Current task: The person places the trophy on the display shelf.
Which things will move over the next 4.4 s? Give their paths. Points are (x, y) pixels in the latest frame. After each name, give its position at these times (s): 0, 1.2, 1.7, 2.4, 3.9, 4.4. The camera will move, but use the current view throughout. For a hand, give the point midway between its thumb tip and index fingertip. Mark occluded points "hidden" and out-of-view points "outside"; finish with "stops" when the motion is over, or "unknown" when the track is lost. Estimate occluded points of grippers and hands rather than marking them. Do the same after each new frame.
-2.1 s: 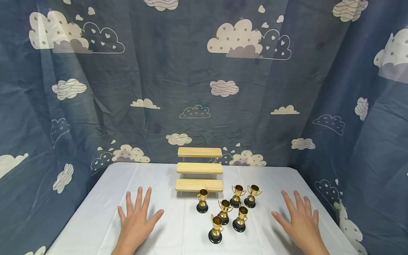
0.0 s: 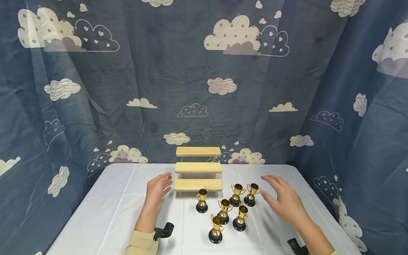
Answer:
left hand: (176, 174) (179, 182) (181, 183) stops
right hand: (266, 183) (260, 179) (258, 182) (256, 185) (257, 185) (261, 185)

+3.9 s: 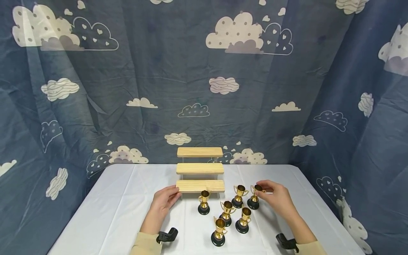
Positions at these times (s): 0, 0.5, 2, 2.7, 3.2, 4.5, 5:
small gold trophy with black base: (256, 197) (258, 197) (256, 186) (256, 178) (251, 175) (226, 160) (218, 155)
right hand: (261, 186) (264, 186) (261, 176) (261, 168) (255, 166) (229, 150) (221, 145)

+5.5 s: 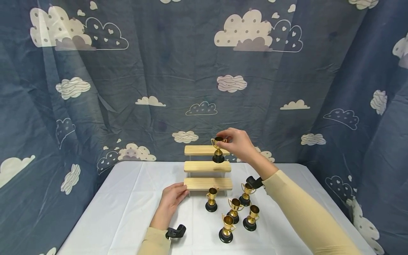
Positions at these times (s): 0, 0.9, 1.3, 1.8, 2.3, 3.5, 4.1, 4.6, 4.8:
small gold trophy with black base: (219, 149) (209, 141) stops
right hand: (222, 140) (212, 132) (211, 131) (212, 130) (212, 132) (213, 132) (216, 128) (219, 128) (221, 130)

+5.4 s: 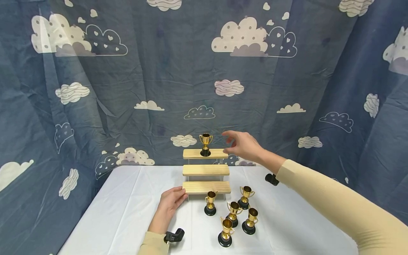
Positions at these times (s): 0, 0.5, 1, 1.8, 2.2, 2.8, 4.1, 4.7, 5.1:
right hand: (228, 143) (230, 158) (235, 170) (243, 178) (248, 181) (248, 186) (249, 190) (249, 188) (251, 187)

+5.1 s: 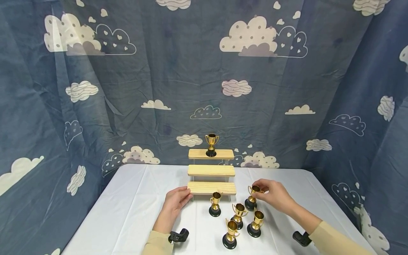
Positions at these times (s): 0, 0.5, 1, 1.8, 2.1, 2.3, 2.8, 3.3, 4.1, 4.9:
small gold trophy with black base: (253, 198) (253, 196) (253, 194) (248, 188) (245, 185) (244, 183) (240, 181) (235, 174) (222, 166) (212, 161)
right hand: (257, 189) (257, 187) (257, 185) (253, 179) (251, 176) (249, 175) (245, 172) (240, 165) (226, 157) (215, 153)

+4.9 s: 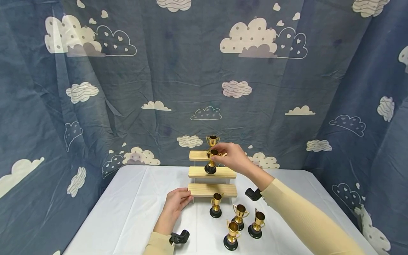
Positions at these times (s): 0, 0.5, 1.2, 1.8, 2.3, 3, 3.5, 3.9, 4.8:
small gold trophy with black base: (212, 161) (206, 160) (201, 163) stops
right hand: (216, 153) (209, 151) (204, 155) (204, 155) (204, 155) (207, 154) (210, 154) (214, 154) (220, 173)

